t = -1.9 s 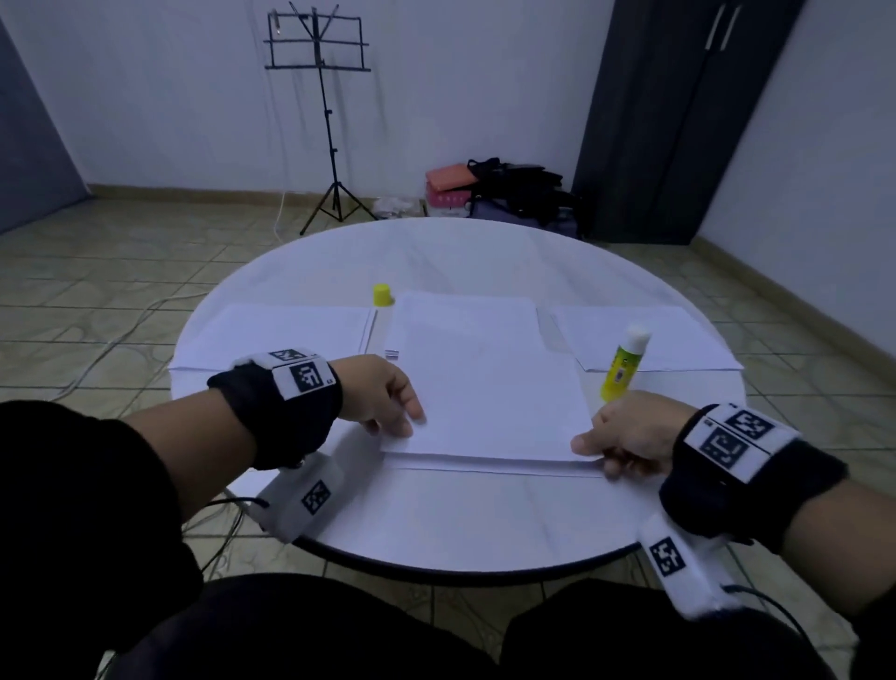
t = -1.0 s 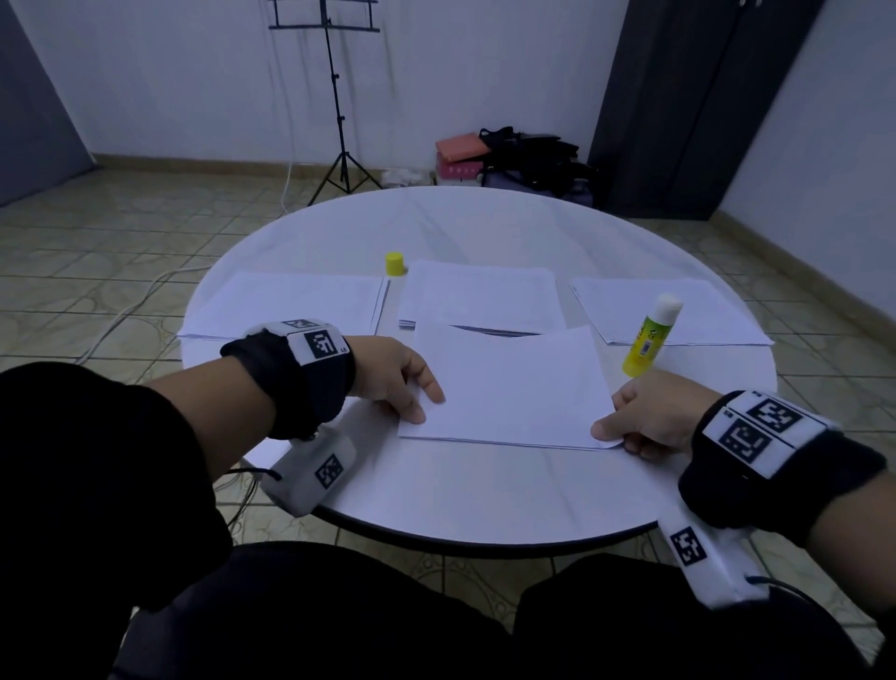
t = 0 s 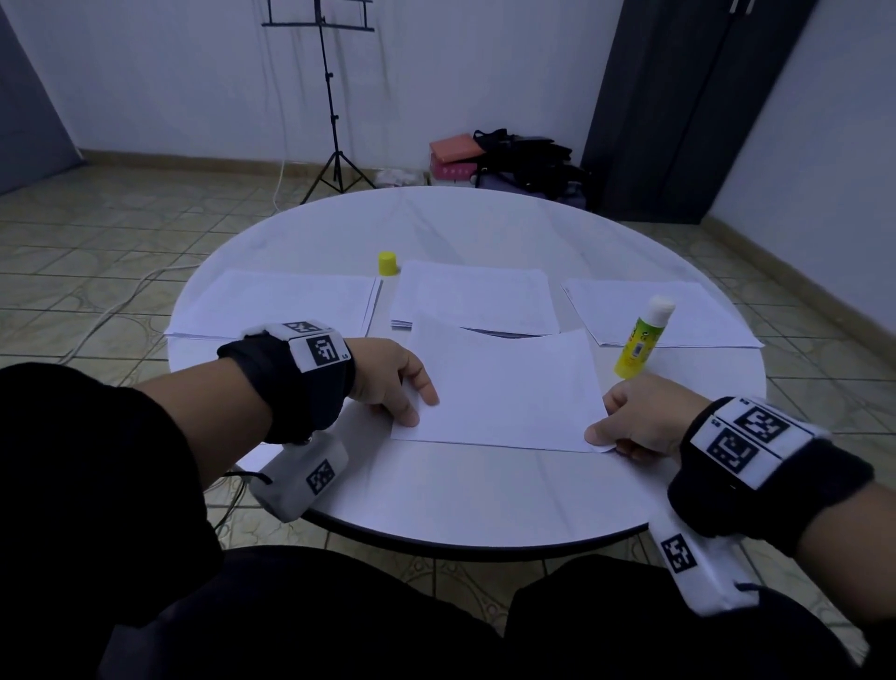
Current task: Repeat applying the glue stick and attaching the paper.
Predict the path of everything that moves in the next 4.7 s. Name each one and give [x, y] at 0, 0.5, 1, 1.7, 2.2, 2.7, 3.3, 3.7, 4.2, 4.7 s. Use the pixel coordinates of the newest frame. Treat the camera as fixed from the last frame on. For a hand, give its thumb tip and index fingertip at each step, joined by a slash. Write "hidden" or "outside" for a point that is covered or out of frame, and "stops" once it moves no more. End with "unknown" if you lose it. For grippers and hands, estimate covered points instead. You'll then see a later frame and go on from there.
white paper sheet: [500, 388] [498, 393] [524, 393] [449, 397] [499, 407] [493, 407] [494, 364] [481, 283] [481, 285] [488, 258]
left hand: [419, 419]/[434, 398] [408, 422]/[439, 364] [528, 442]/[534, 369] [412, 447]/[426, 368] [407, 446]/[424, 357] [405, 446]/[426, 332] [402, 370]/[427, 332] [402, 292]/[413, 268] [431, 344]/[407, 279] [442, 344]/[420, 297]
right hand: [597, 446]/[619, 428] [595, 443]/[574, 394] [595, 443]/[576, 394] [461, 446]/[436, 379] [591, 473]/[562, 380] [590, 480]/[546, 352] [555, 395]/[575, 367] [542, 329]/[553, 320] [526, 347]/[544, 330] [526, 362]/[538, 355]

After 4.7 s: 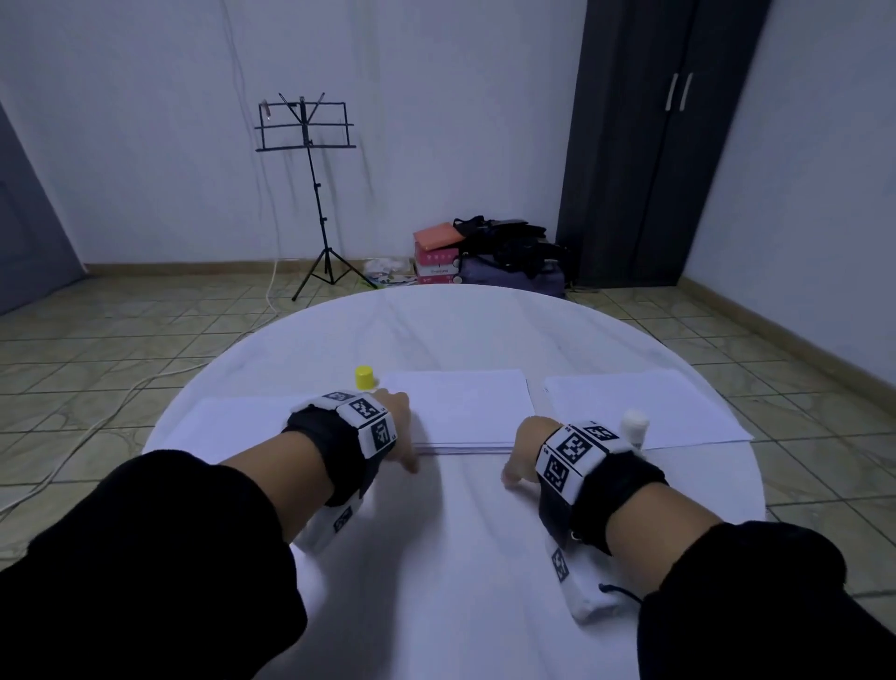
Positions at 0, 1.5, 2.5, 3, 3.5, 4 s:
white paper sheet: [645, 407] [645, 407] [645, 399] [643, 389] [643, 380] [574, 355]
left hand: [420, 467]/[397, 416] [580, 410]/[564, 367] [591, 409]/[600, 398] [585, 408]/[591, 398] [580, 409]/[587, 397] [510, 366]/[510, 346]
right hand: [509, 482]/[521, 473] [642, 448]/[647, 439] [642, 458]/[641, 435] [660, 451]/[658, 431] [681, 389]/[716, 408] [652, 471]/[663, 423]

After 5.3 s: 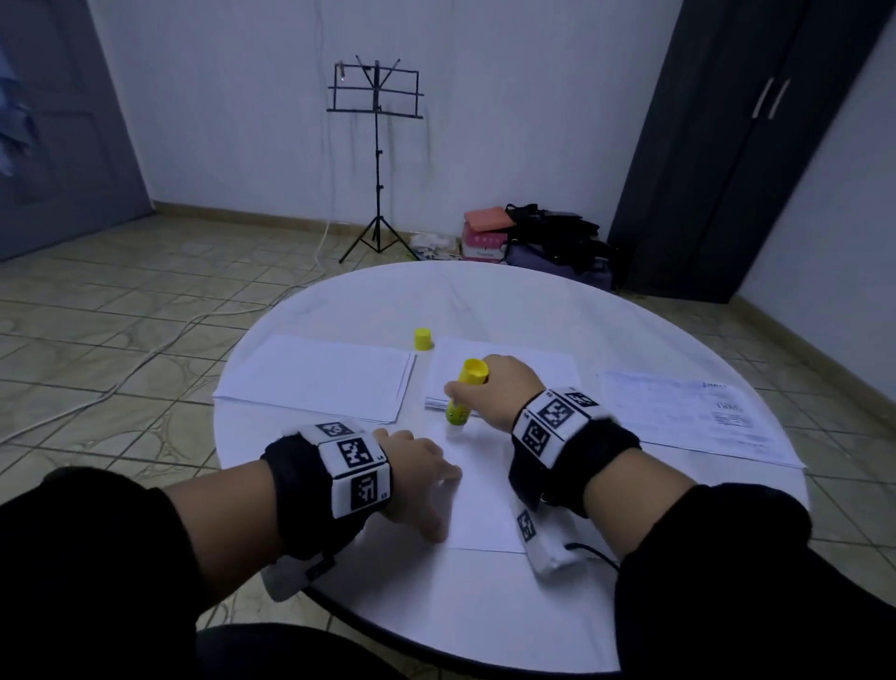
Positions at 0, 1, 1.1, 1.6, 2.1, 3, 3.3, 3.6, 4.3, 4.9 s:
yellow glue stick: [465, 394] [506, 409] [470, 416] [461, 482] [618, 505] [634, 432] [646, 430] [655, 444] [662, 433] [668, 422]
left hand: [445, 535]/[450, 487] [431, 534]/[444, 419] [427, 524]/[438, 405] [428, 535]/[461, 442] [416, 534]/[469, 451] [414, 542]/[492, 464] [419, 542]/[498, 468] [419, 541]/[485, 471] [431, 509]/[459, 449] [287, 400]/[278, 371]
right hand: [448, 385]/[476, 399] [494, 400]/[513, 416] [453, 409]/[476, 425] [443, 476]/[469, 477] [600, 497]/[604, 487] [647, 460]/[642, 431] [643, 456]/[643, 420] [645, 475]/[660, 450] [567, 473]/[596, 479] [376, 390]/[410, 375]

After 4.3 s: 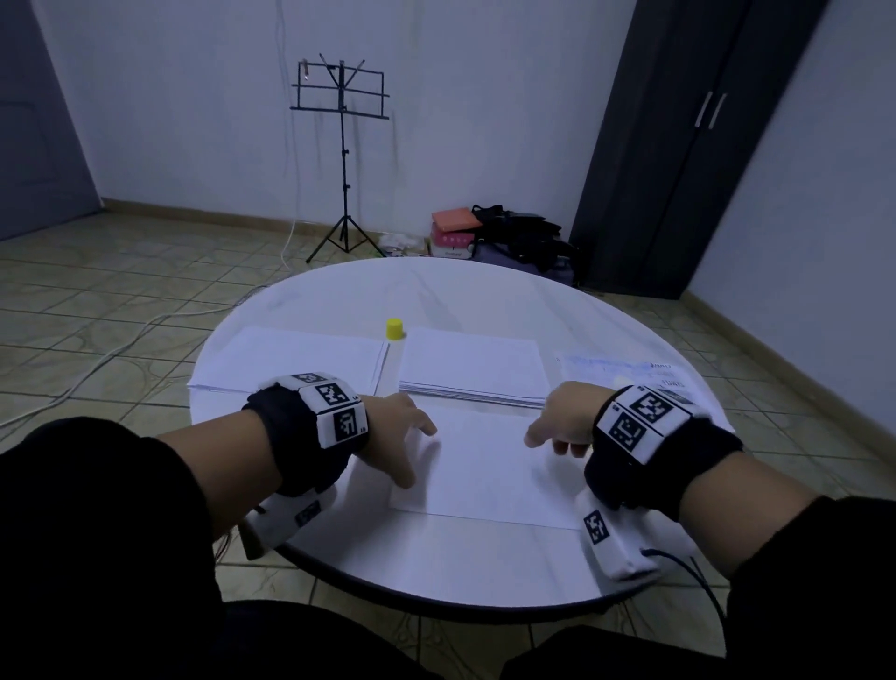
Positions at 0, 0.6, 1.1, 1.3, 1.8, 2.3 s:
yellow glue stick: [568, 382] [511, 347] stops
left hand: [408, 478]/[433, 425] [263, 388]/[252, 362] unknown
right hand: [530, 439]/[555, 441] [352, 374]/[384, 360] [338, 389]/[371, 366] [340, 388]/[372, 366] [336, 384]/[374, 367] [338, 387]/[368, 346]

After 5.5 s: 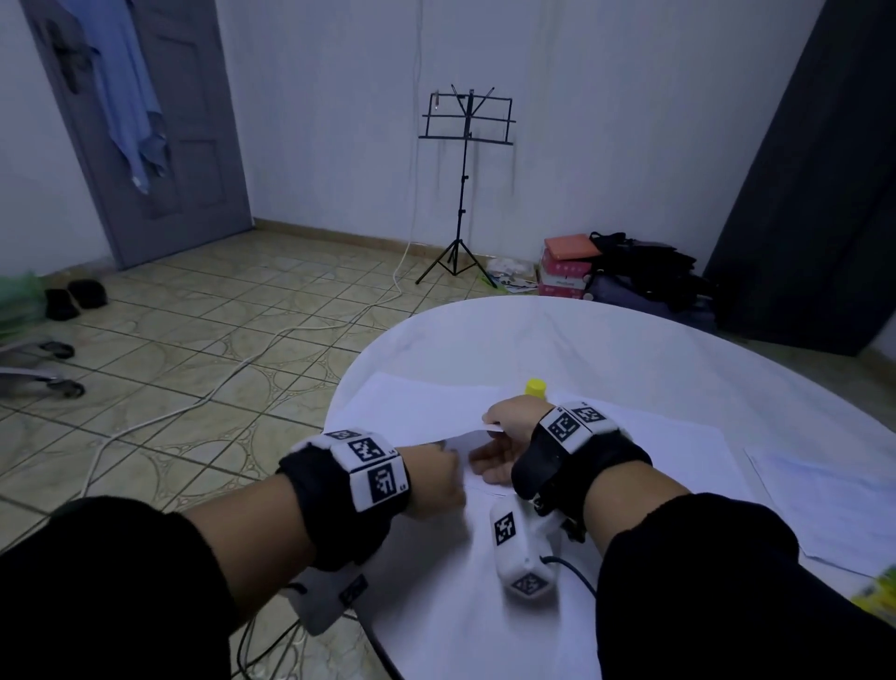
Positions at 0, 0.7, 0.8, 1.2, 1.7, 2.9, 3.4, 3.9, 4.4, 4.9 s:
white paper sheet with faint print: [420, 412] [501, 381] [521, 385] [688, 490] [715, 622] [710, 640] [708, 638] [705, 634] [703, 642] [735, 657]
left hand: [461, 482]/[447, 467] [428, 430]/[413, 410] [431, 411]/[415, 403] [561, 504]/[580, 472] [587, 639]/[605, 619] [597, 665]/[591, 618] [593, 666]/[588, 618] [592, 667]/[587, 619] outside/[576, 599] outside/[774, 609]
right hand: [485, 424]/[486, 437] [587, 385]/[591, 398] [620, 396]/[610, 404] [801, 522]/[777, 544] outside outside outside outside outside/[810, 632] outside/[811, 642]

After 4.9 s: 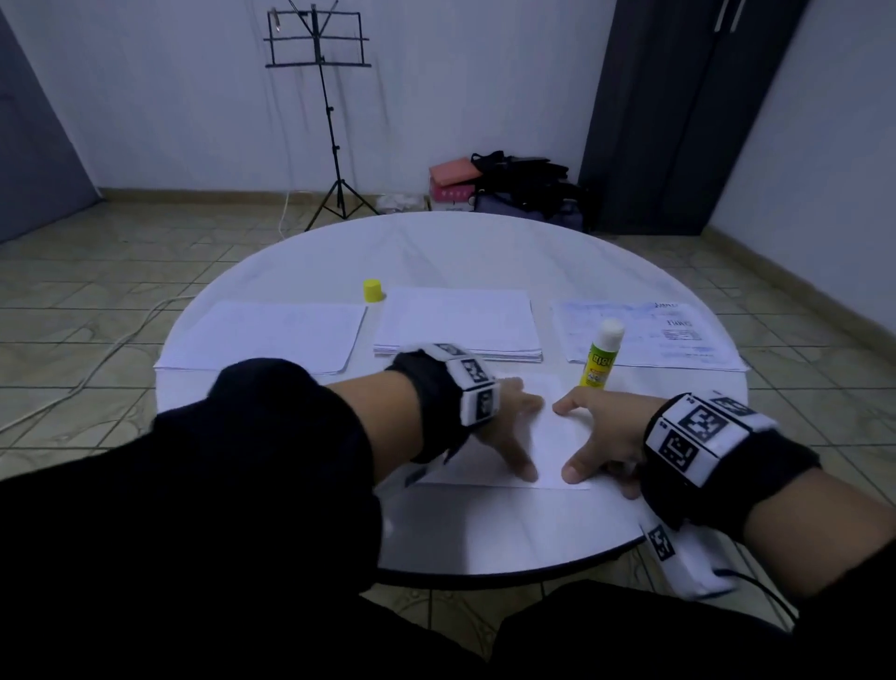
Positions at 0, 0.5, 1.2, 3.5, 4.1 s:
white paper sheet with faint print: [504, 435] [475, 432] [460, 444] [483, 315] [483, 315]
left hand: [533, 475]/[537, 399] [371, 479]/[386, 382] [346, 493]/[369, 394] [409, 372]/[385, 341] [530, 365]/[505, 332]
right hand: [569, 485]/[555, 412] [560, 467]/[560, 425] [555, 512]/[513, 406] [511, 367]/[524, 345] [612, 453]/[631, 439]

